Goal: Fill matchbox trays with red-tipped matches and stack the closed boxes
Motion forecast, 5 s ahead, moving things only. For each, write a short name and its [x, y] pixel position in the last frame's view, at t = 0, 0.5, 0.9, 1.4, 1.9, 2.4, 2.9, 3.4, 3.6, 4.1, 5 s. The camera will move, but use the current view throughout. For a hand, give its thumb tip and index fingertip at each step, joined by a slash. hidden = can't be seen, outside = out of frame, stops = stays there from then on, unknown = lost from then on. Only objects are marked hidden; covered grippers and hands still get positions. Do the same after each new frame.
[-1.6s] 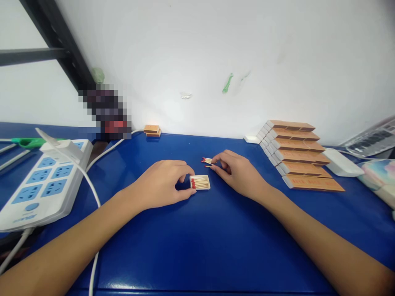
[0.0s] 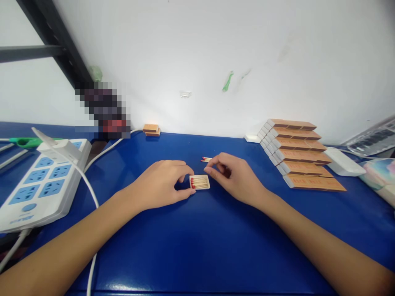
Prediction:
red-tipped match: hidden hidden hidden [208, 162] [209, 167] [199, 180] hidden hidden hidden hidden hidden
red-tipped match: hidden hidden hidden hidden hidden [209, 162] [210, 164] [213, 165] [212, 166] [200, 179] hidden
right hand: [207, 169]/[208, 171] [214, 163]/[216, 166] [214, 166]/[216, 167] [213, 166]/[216, 169] [212, 170]/[214, 171] [207, 177]/[209, 180] [215, 163]/[216, 164] [218, 165]/[220, 167] [218, 165]/[220, 167] [206, 178]/[207, 179] [216, 162]/[217, 165]

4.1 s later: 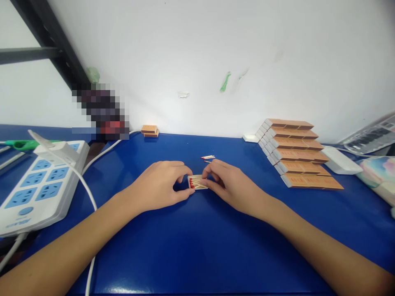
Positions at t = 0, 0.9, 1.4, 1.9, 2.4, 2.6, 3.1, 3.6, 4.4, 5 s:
matchbox tray with red-tipped matches: [197, 183] [198, 182] [198, 182] [198, 182] [199, 180] [198, 181] [199, 183] [199, 186] [200, 186] [204, 169]
red-tipped match: [207, 157] [207, 157] [207, 157] [206, 162] [202, 176] [199, 177] hidden hidden hidden hidden
left hand: [192, 189]/[191, 182] [192, 189]/[191, 183] [191, 189]/[190, 183] [191, 189]/[190, 182] [192, 188]/[190, 182] [192, 189]/[190, 182] [192, 190]/[192, 183] [194, 192]/[190, 187] [194, 191]/[188, 189] [161, 142]/[157, 132]
right hand: [205, 178]/[206, 179] [215, 162]/[216, 165] [210, 167]/[208, 166] [213, 161]/[214, 163] [208, 174]/[209, 175] [206, 177]/[207, 180] [204, 181]/[204, 181] [201, 184]/[204, 185] [201, 184]/[203, 187] [207, 176]/[212, 170]

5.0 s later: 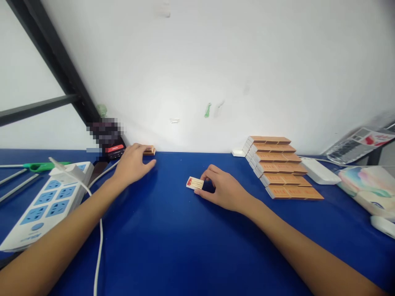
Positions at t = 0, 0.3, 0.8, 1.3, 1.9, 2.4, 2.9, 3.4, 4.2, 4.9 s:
orange matchbox sleeve: [149, 149] [148, 148] [175, 179] [179, 182] [179, 182] [180, 182] [187, 186] [275, 158] [306, 180] [306, 180]
left hand: [158, 160]/[154, 152] [153, 147]/[140, 145] [184, 189]/[175, 173] [183, 190]/[180, 181] [183, 190]/[182, 177] [186, 190]/[181, 180] [189, 192]/[190, 175] [186, 189]/[189, 174] [169, 173]/[169, 171] [149, 155]/[148, 151]
right hand: [197, 191]/[203, 185] [198, 187]/[205, 182] [201, 185]/[208, 179] [196, 191]/[204, 184] [197, 194]/[200, 185] [194, 192]/[194, 182] [191, 196]/[187, 180] [278, 166]/[276, 165] [310, 182]/[310, 173] [232, 156]/[233, 154]

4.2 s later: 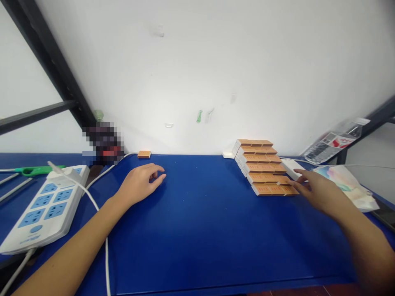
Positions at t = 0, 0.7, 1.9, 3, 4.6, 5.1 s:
orange matchbox sleeve: [144, 154] [144, 155] [175, 185] [181, 183] [328, 186] [318, 177]
white matchbox tray: [228, 155] hidden [193, 181] [197, 185] hidden hidden
left hand: [164, 175]/[164, 173] [144, 158]/[144, 154] [176, 192]/[174, 183] [179, 189]/[179, 175] [180, 195]/[179, 195] [175, 191]/[173, 191]
right hand: [288, 180]/[289, 172] [222, 158]/[223, 156] [190, 186]/[191, 177] [193, 193]/[190, 180] [309, 186]/[313, 184] unknown

